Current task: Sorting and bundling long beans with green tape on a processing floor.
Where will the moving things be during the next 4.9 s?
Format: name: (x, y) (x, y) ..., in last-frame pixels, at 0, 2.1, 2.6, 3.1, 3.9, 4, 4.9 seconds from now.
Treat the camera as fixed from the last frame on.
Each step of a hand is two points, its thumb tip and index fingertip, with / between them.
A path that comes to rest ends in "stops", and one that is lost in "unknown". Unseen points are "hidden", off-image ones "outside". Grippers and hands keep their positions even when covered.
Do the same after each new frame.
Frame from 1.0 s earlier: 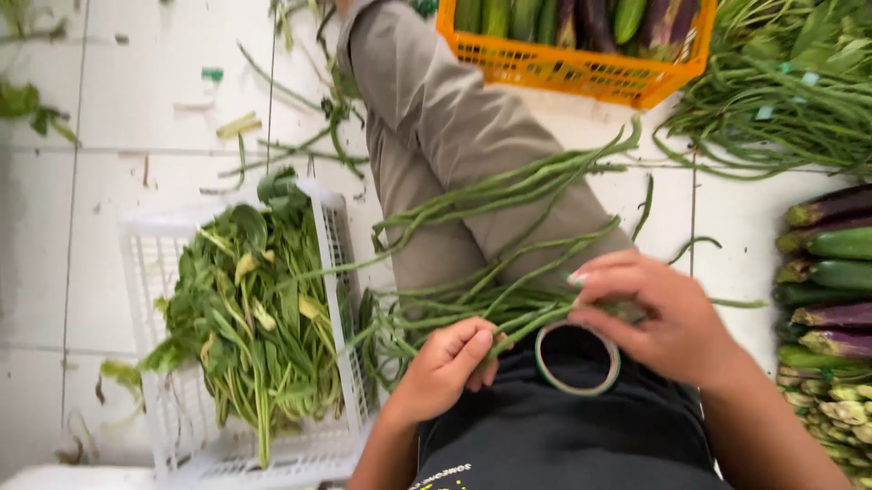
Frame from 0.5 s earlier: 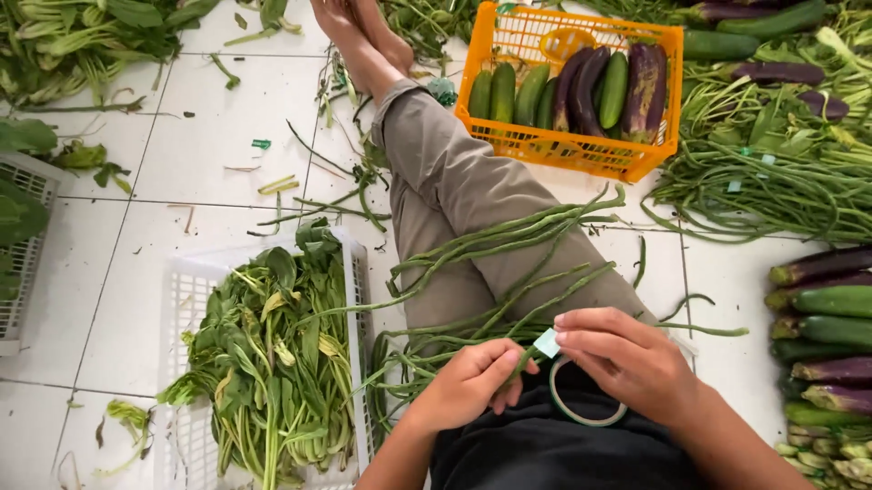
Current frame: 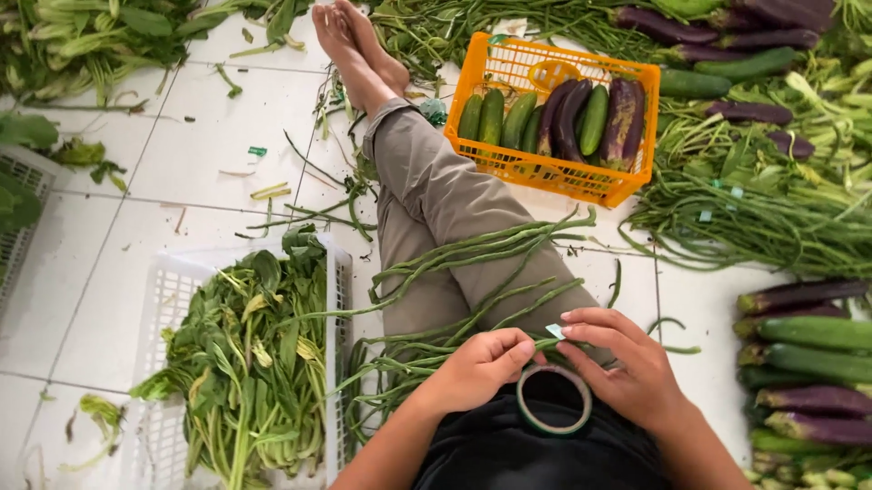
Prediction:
bunch of long green beans: (450, 357) hidden hidden (346, 323) (460, 293) (476, 313) (443, 257)
strip of green printed tape: (556, 331) hidden hidden hidden (792, 319) (775, 308) (628, 271)
right hand: (563, 354)/(567, 330) (352, 22)/outside (349, 15)/outside (337, 35)/(344, 12) (737, 338)/(785, 336) (716, 342)/(772, 326) (601, 323)/(631, 285)

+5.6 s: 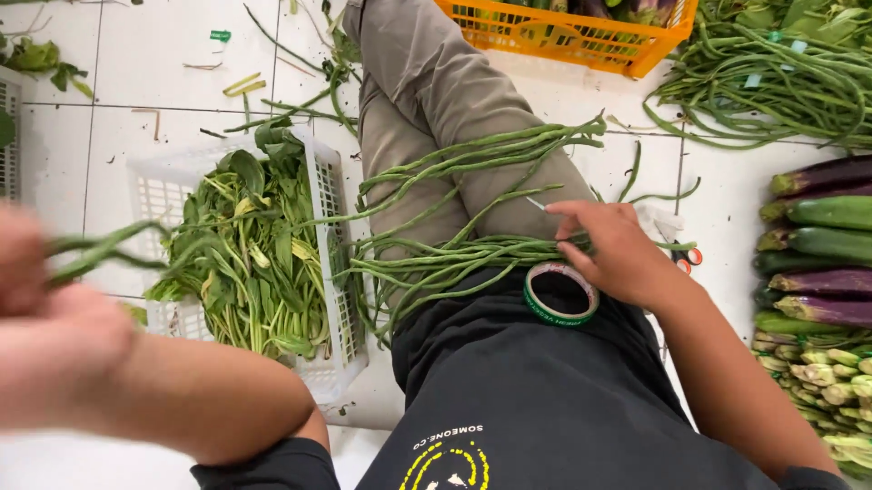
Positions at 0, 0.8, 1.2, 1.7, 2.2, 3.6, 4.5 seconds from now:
bunch of long green beans: (95, 255) (448, 263) (437, 264) (442, 264) (440, 263) (444, 260) (469, 255)
strip of green printed tape: (535, 204) (531, 297) (538, 260) (523, 275) (520, 267) (569, 243) (594, 224)
left hand: outside/(15, 287) (549, 233)/(552, 256) (539, 242)/(539, 261) (537, 250)/(535, 267) (539, 268)/(539, 274) (536, 266)/(530, 282) (592, 232)/(589, 256)
right hand: (569, 252)/(549, 211) (559, 280)/(540, 286) (564, 260)/(557, 255) (557, 284)/(542, 268) (552, 285)/(542, 263) (597, 280)/(590, 253) (601, 249)/(613, 223)

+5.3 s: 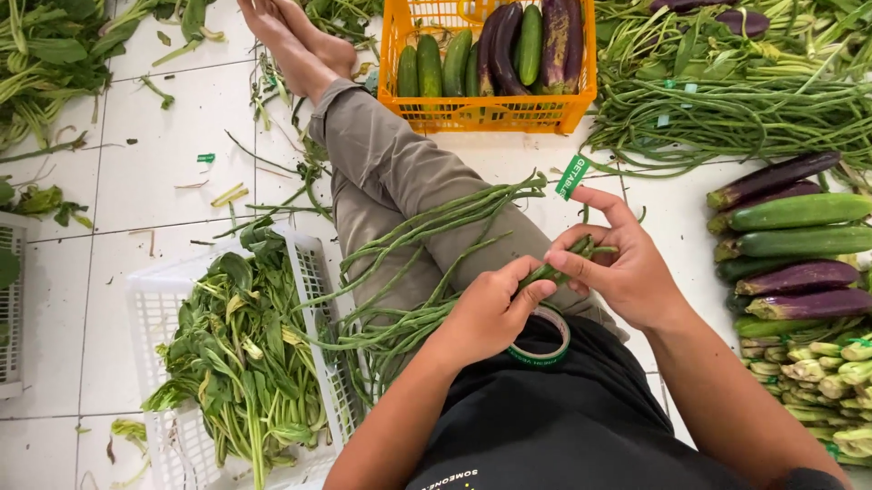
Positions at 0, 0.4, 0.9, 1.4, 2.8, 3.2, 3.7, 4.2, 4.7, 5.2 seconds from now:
bunch of long green beans: (450, 313) (480, 306) (478, 297) (457, 297) (394, 295) (410, 293) (424, 317) (427, 319) (430, 316) (459, 313)
strip of green printed tape: (572, 176) (628, 156) (692, 134) (623, 160) (500, 192) (535, 262) (519, 263) (503, 263) (486, 264) (492, 272)
left hand: (546, 276)/(548, 289) (531, 301)/(522, 293) (371, 339)/(377, 325) (353, 319)/(323, 257) (419, 231)/(437, 255) (450, 231)/(464, 253) (498, 270)/(498, 306) (508, 288)/(503, 307) (513, 311)/(511, 328) (456, 330)/(456, 316)
right hand: (560, 261)/(576, 190) (580, 255)/(622, 175) (629, 239)/(680, 158) (576, 260)/(614, 184) (494, 249)/(506, 203) (526, 296)/(535, 259) (541, 274)/(573, 257) (544, 287)/(570, 242) (531, 333)/(504, 267) (531, 331)/(504, 274)

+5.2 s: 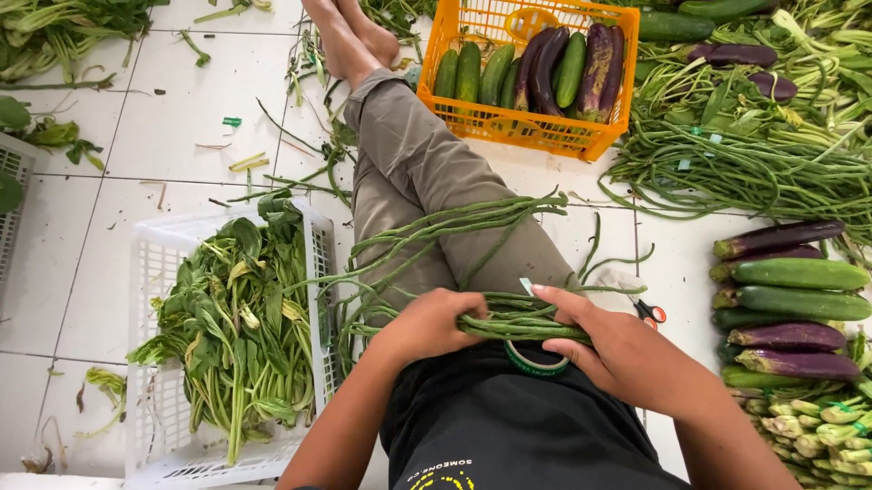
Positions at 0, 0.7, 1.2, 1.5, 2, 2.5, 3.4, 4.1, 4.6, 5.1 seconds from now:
bunch of long green beans: (484, 321) (452, 317) (461, 333) (484, 311) (476, 304) (487, 314) (477, 315) (470, 321) (465, 315) (470, 314)
strip of green printed tape: (527, 286) (505, 308) (523, 302) (592, 264) (565, 237) (591, 219) (584, 217) (590, 288) (569, 295) (565, 297)
left hand: (476, 338)/(478, 323) (374, 299)/(371, 289) (385, 328)/(393, 284) (413, 292)/(407, 291) (382, 319)/(358, 229) (543, 332)/(555, 330) (571, 284)/(558, 326) (546, 252)/(561, 281) (551, 264)/(555, 284) (551, 264)/(552, 285)
right hand: (558, 351)/(539, 290) (534, 364)/(523, 313) (560, 356)/(542, 307) (603, 334)/(598, 297) (584, 311)/(581, 251) (599, 305)/(592, 235) (592, 312)/(590, 236) (595, 294)/(595, 298) (582, 296)/(582, 306) (579, 298)/(581, 309)

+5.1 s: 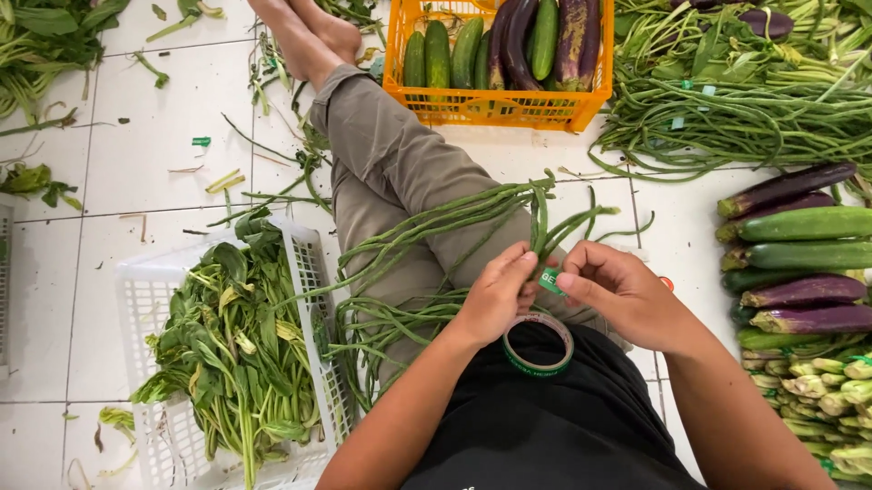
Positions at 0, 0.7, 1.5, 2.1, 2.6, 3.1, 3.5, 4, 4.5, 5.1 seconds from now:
bunch of long green beans: (456, 310) (460, 309) (461, 311) (457, 310) (448, 307) (451, 312) (452, 309) (453, 307) (455, 314) (468, 325)
strip of green printed tape: (552, 280) (544, 264) hidden hidden (536, 265) (542, 266) (538, 259) (532, 253) (524, 253) (524, 260)
left hand: (533, 249)/(536, 271) (548, 278)/(549, 250) (542, 275)/(544, 238) (527, 267)/(539, 240) (514, 256)/(531, 245) (523, 261)/(541, 253) (526, 259)/(541, 250) (521, 248)/(537, 237) (515, 243)/(522, 248) (515, 250)/(515, 257)
right hand: (565, 280)/(569, 291) (556, 266)/(570, 277) (550, 262)/(568, 275) (546, 263)/(564, 278) (553, 276)/(553, 274) (557, 270)/(549, 284) (555, 268)/(540, 288) (542, 257)/(540, 270) (536, 255)/(543, 263) (537, 259)/(551, 262)

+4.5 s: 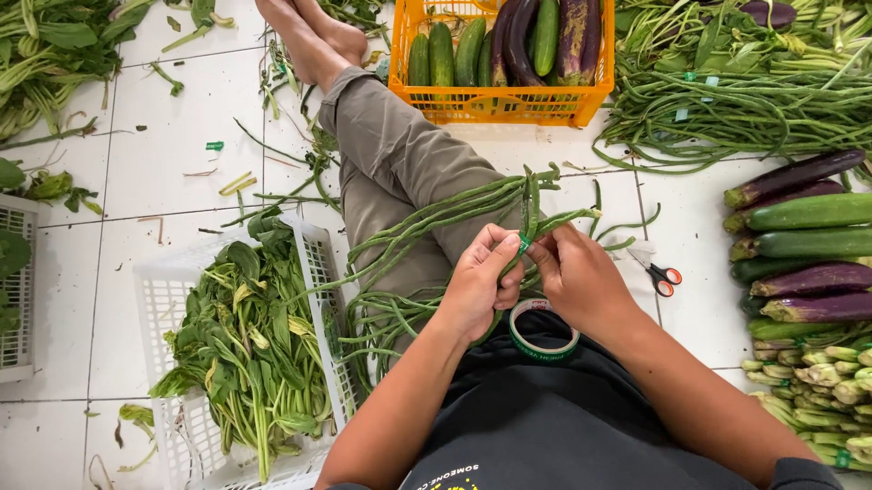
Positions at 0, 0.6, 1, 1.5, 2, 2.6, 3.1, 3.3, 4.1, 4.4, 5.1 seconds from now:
bunch of long green beans: (456, 308) (470, 318) (476, 322) (469, 310) (482, 330) (464, 313) (469, 329) (468, 327) (459, 323) (443, 305) (458, 183)
strip of green printed tape: (523, 245) (523, 252) (517, 268) (526, 258) (529, 276) hidden hidden hidden hidden hidden hidden
left hand: (514, 235)/(521, 240) (514, 243)/(515, 250) (510, 259)/(514, 244) (533, 275)/(528, 242) (532, 286)/(530, 262) (542, 265)/(539, 255) (551, 282)/(551, 276) (545, 283)/(555, 276) (546, 296)/(548, 299) (501, 253)/(514, 278) (514, 193)/(542, 164)
right hand: (535, 247)/(543, 256) (536, 250)/(550, 253) (531, 263)/(536, 264) (537, 261)/(549, 258) (545, 286)/(555, 287) (552, 255)/(561, 250) (555, 274)/(577, 242) (559, 275)/(585, 235) (550, 297)/(597, 215) (558, 278)/(602, 209) (469, 285)/(452, 249)

